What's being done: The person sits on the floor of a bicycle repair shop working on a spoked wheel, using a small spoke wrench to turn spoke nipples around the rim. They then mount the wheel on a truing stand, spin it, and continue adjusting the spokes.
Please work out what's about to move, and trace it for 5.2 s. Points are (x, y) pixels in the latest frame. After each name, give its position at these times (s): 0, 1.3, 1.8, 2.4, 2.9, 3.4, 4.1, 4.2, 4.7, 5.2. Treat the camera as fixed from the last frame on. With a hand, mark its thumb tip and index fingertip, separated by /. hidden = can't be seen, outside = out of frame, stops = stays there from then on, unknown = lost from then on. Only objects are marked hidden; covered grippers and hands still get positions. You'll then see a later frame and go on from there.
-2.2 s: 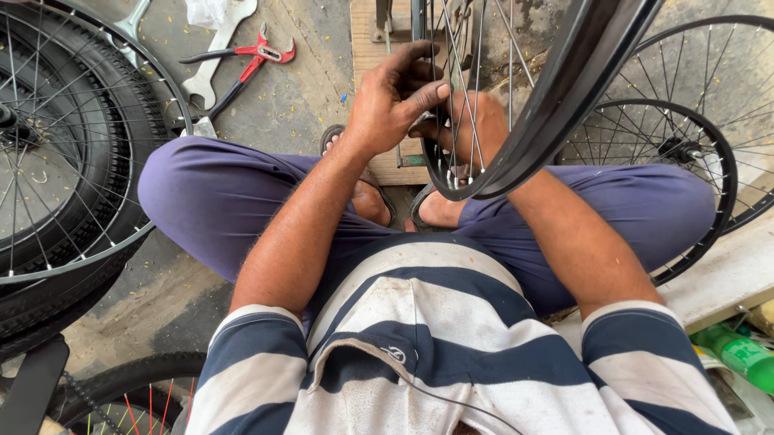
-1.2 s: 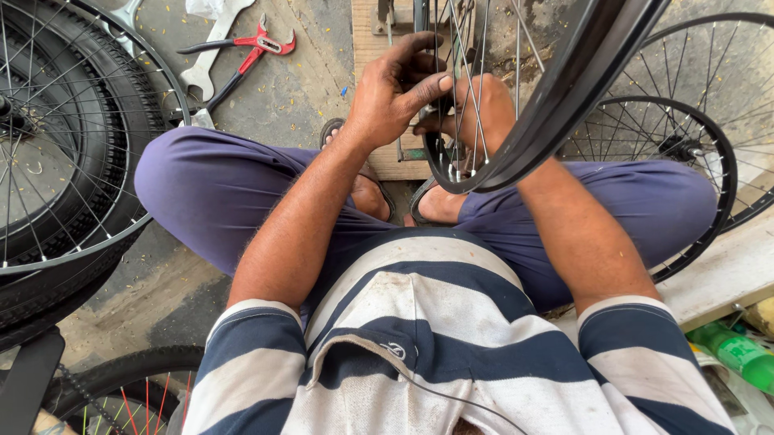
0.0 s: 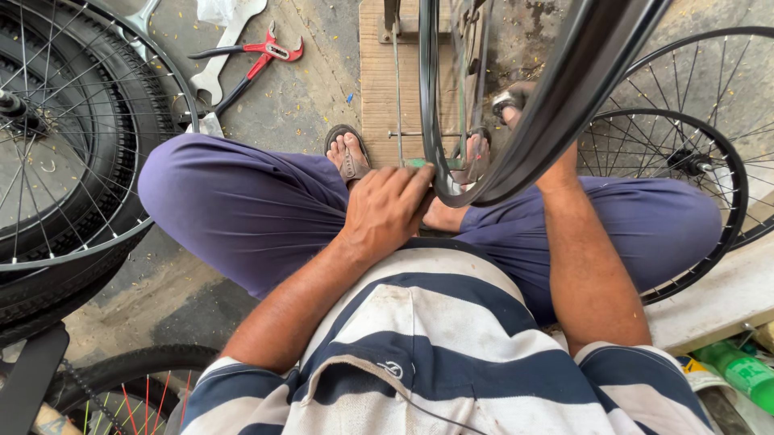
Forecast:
black spoked bicycle wheel without tire: (522, 87) (527, 92) (527, 90) (528, 92) (529, 93) (528, 93) (547, 52) (568, 42) (570, 45) (571, 48)
small round silver spoke wrench: (502, 103) (475, 133) (476, 131) (475, 137) (476, 132) (474, 133) (474, 115) (465, 113) (467, 112) (465, 133)
left hand: (430, 193)/(432, 163) (436, 198)/(437, 169) (463, 219)/(450, 177) (432, 194)/(434, 168) (436, 198)/(439, 170) (437, 200)/(438, 172) (438, 55)/(439, 41) (449, 70)/(452, 58) (455, 97)/(458, 79) (459, 152)/(473, 124)
right hand: (505, 113)/(514, 92) (473, 134)/(471, 131) (476, 113)/(474, 120) (474, 121)/(474, 131) (478, 114)/(479, 123) (470, 129)/(475, 131) (478, 114)/(475, 97) (469, 112)/(467, 95) (465, 115)/(470, 102) (485, 154)/(487, 129)

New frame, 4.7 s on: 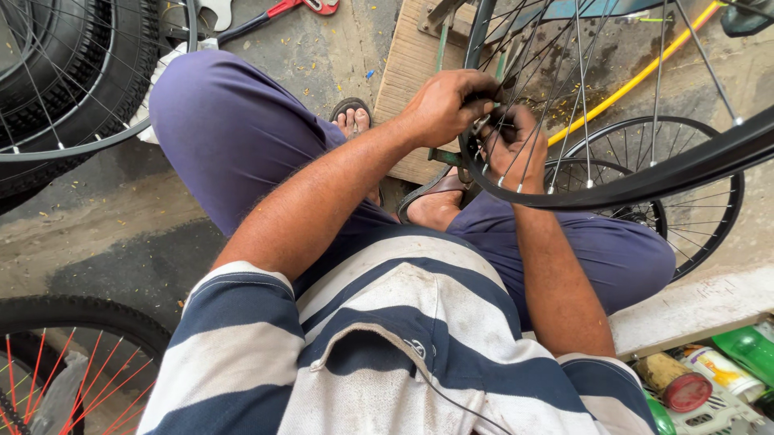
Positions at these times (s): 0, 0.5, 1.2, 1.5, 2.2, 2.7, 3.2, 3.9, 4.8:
black spoked bicycle wheel without tire: (605, 91) (611, 94) (572, 108) (609, 114) (566, 118) (572, 121) (570, 119) (609, 100) (609, 104)
small round silver spoke wrench: (489, 123) (489, 142) (464, 119) (498, 115) (480, 142) (478, 147) (482, 144) (498, 130) (483, 145)
left hand: (494, 105)/(500, 90) (486, 158)/(501, 136) (483, 112)/(484, 87) (542, 216)/(549, 177) (456, 196)/(471, 167) (460, 196)/(473, 169) (455, 190)/(471, 164) (526, 81)/(505, 15) (517, 96)/(506, 42)
right hand: (486, 125)/(494, 115) (503, 166)/(510, 144) (468, 124)/(468, 107) (502, 115)/(510, 98) (481, 147)/(476, 136) (486, 129)/(484, 132) (482, 139)/(473, 140) (503, 139)/(510, 114) (486, 150)/(484, 125)

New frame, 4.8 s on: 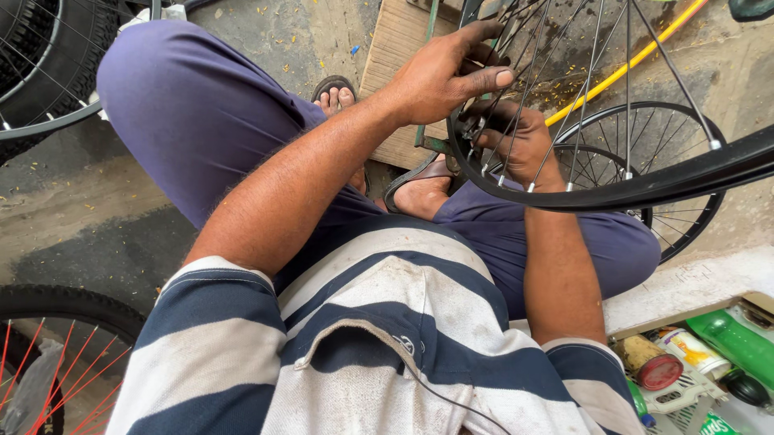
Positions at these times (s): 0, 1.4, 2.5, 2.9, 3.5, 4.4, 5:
black spoked bicycle wheel without tire: (605, 91) (608, 86) (611, 108) (549, 108) (555, 112) (597, 82) (596, 88)
small round silver spoke wrench: (473, 130) (477, 121) (495, 100) (490, 114) (485, 115) (476, 124) (471, 126)
left hand: (510, 80)/(500, 18) (478, 137)/(493, 99) (536, 209)/(550, 173) (438, 182)/(454, 157) (436, 178)/(456, 153) (512, 81)/(501, 16) (512, 85)/(499, 15)
right hand: (476, 136)/(474, 109) (479, 129)/(490, 107) (505, 102)/(510, 89) (500, 113)/(504, 104) (494, 112)/(498, 105) (480, 128)/(487, 106) (475, 133)/(474, 117)

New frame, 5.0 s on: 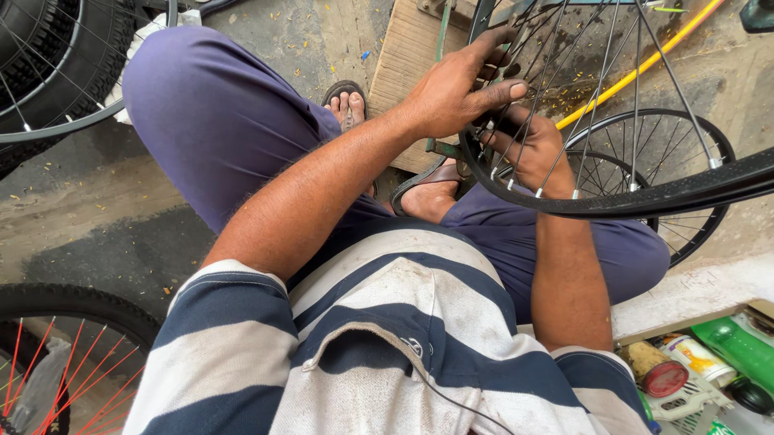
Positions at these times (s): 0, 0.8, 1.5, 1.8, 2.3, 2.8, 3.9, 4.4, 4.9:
black spoked bicycle wheel without tire: (607, 94) (610, 94) (608, 93) (610, 95) (610, 94) (612, 100) (609, 106) (546, 115) (531, 118)
small round silver spoke wrench: (481, 130) (489, 125) (483, 122) (515, 119) (488, 126) (485, 128) (492, 122) (475, 102) (460, 111)
left hand: (524, 91)/(511, 22) (524, 89)/(512, 22) (520, 74)/(509, 23) (498, 83)/(498, 60) (499, 105)/(500, 91) (499, 108)/(502, 96) (486, 129)/(485, 85) (476, 91)/(485, 62) (468, 92)/(473, 78)
right hand: (486, 138)/(484, 122) (492, 129)/(497, 111) (467, 123)/(492, 121) (506, 132)/(517, 110) (496, 132)/(503, 111) (490, 132)/(494, 117) (505, 125)/(507, 114) (474, 107)/(473, 86) (458, 120)/(464, 102)

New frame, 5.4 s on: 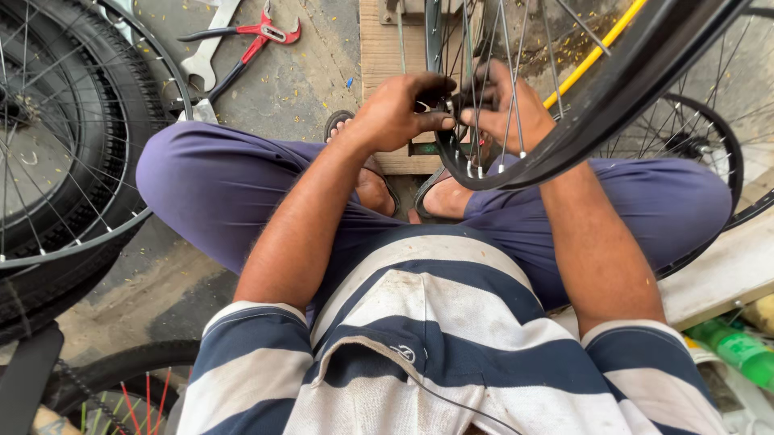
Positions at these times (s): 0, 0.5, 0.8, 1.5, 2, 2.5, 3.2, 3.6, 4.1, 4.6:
black spoked bicycle wheel without tire: (562, 80) (533, 80) (531, 78) (541, 84) (545, 80) (568, 55) (589, 41) (591, 39) (595, 39) (599, 41)
small round silver spoke wrench: (457, 112) (449, 94) (438, 103) (488, 100) (488, 99) (481, 102) (461, 107) (458, 102) (494, 95) (476, 102)
left hand: (451, 123)/(450, 86) (452, 106)/(432, 83) (445, 75)/(439, 49) (443, 182)/(447, 154) (448, 192)/(451, 161) (463, 176)/(461, 150) (477, 65)/(453, 12) (476, 65)/(452, 9) (467, 69)/(465, 45) (474, 122)/(465, 89)
right hand: (464, 112)/(467, 77) (461, 102)/(450, 77) (447, 94)/(447, 76) (497, 100)/(496, 85) (496, 97)/(497, 84) (488, 104)/(487, 81) (459, 104)/(457, 92) (447, 92)/(454, 84) (495, 98)/(493, 76) (481, 118)/(483, 90)

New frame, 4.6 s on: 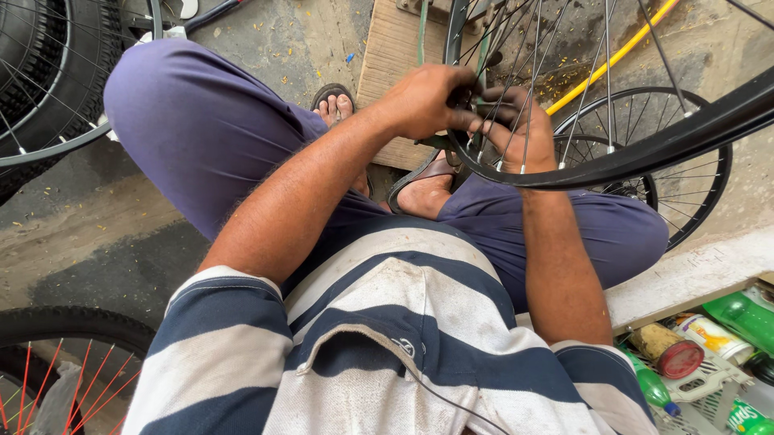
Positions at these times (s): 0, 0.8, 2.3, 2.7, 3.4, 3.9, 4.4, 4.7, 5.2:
black spoked bicycle wheel without tire: (593, 82) (563, 94) (540, 104) (580, 102) (547, 105) stops
small round silver spoke wrench: (479, 109) hidden (487, 109) (490, 104) stops
left hand: (477, 127)/(474, 94) (507, 88)/(504, 70) (447, 176)/(460, 149) (557, 62)/(567, 6) (423, 118)/(426, 99) (420, 116)/(423, 111) (418, 114)/(421, 111) (414, 122)/(423, 104) (454, 181)/(465, 151)
right hand: (481, 125)/(488, 99) (465, 97)/(465, 75) (496, 109)/(503, 97) (497, 105)/(508, 89) (497, 99)/(505, 84) stops

